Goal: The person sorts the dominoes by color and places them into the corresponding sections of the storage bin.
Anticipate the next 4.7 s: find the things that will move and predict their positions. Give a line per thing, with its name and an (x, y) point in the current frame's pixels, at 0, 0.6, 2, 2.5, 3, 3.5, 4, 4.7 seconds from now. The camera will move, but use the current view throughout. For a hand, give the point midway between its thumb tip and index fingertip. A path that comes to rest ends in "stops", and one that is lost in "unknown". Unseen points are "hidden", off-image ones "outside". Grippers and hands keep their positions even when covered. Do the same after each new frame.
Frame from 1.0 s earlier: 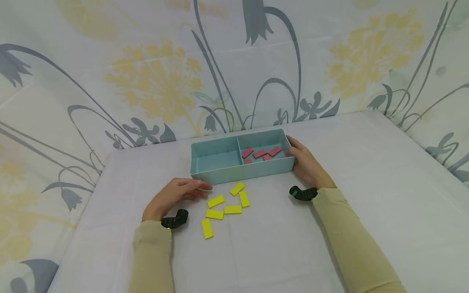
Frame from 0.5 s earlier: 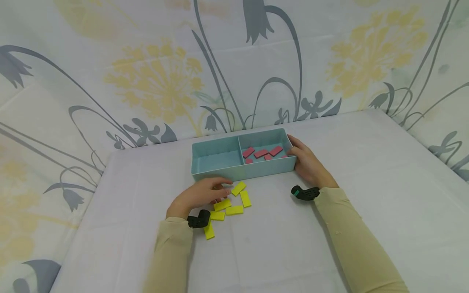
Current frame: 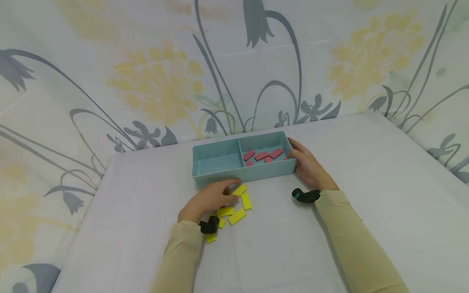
yellow domino: (240, 190) (239, 193) (226, 191) (227, 183) (222, 173) (221, 166) (224, 166) (225, 160)
yellow domino: (221, 223) (211, 219) (218, 222) stops
left hand: (243, 191) (244, 194) (233, 190) (232, 181) (226, 171) (223, 166) (225, 167) (227, 164)

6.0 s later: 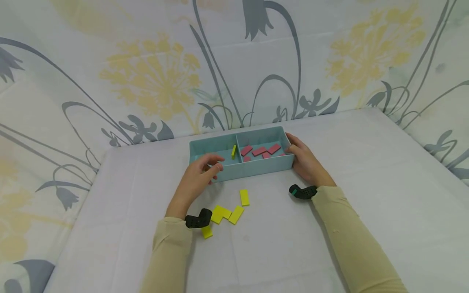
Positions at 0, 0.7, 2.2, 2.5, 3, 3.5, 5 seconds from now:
yellow domino: (207, 231) (207, 231) (208, 229) (210, 228) (211, 229) (213, 221) (224, 166)
left hand: (226, 163) (222, 184) (213, 229) (215, 228) (214, 221) (213, 214) (223, 165)

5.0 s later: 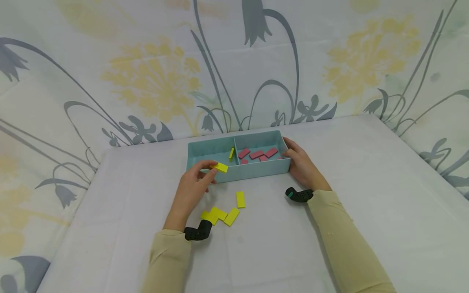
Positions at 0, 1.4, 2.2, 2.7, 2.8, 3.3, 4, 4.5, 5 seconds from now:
left hand: (220, 167) (227, 165) (231, 170) (235, 178) (236, 181) (241, 187) (247, 195) stops

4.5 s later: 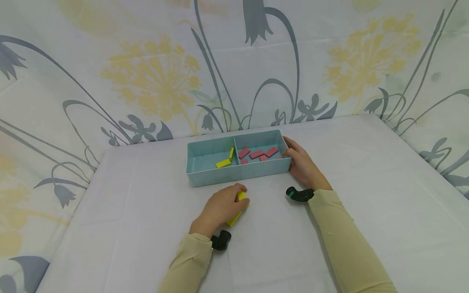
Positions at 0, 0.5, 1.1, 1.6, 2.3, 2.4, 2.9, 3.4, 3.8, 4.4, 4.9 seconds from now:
yellow domino: (243, 198) (243, 200) (243, 212) (241, 210) (241, 209) (241, 209) (238, 206) (224, 186) (224, 172) (215, 161) (211, 159)
left hand: (249, 196) (248, 195) (247, 201) (246, 200) (243, 203) (243, 203) (242, 198) (230, 180) (224, 171) (215, 164) (213, 162)

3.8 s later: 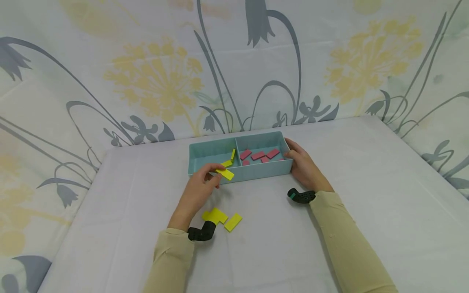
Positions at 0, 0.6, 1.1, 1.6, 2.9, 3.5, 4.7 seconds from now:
yellow domino: (226, 173) (217, 162) (212, 160) stops
left hand: (225, 172) (217, 165) (215, 164) (214, 163) (224, 170) (238, 193) (244, 217)

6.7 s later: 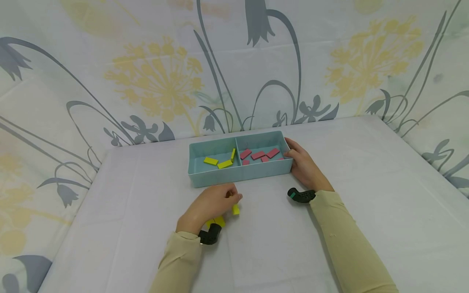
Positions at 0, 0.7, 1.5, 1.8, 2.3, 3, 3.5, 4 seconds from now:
yellow domino: (236, 208) (233, 185) (223, 162) (217, 160) (210, 158) stops
left hand: (241, 199) (233, 183) (224, 166) (218, 164) (212, 163) (213, 163) (216, 164) (226, 175)

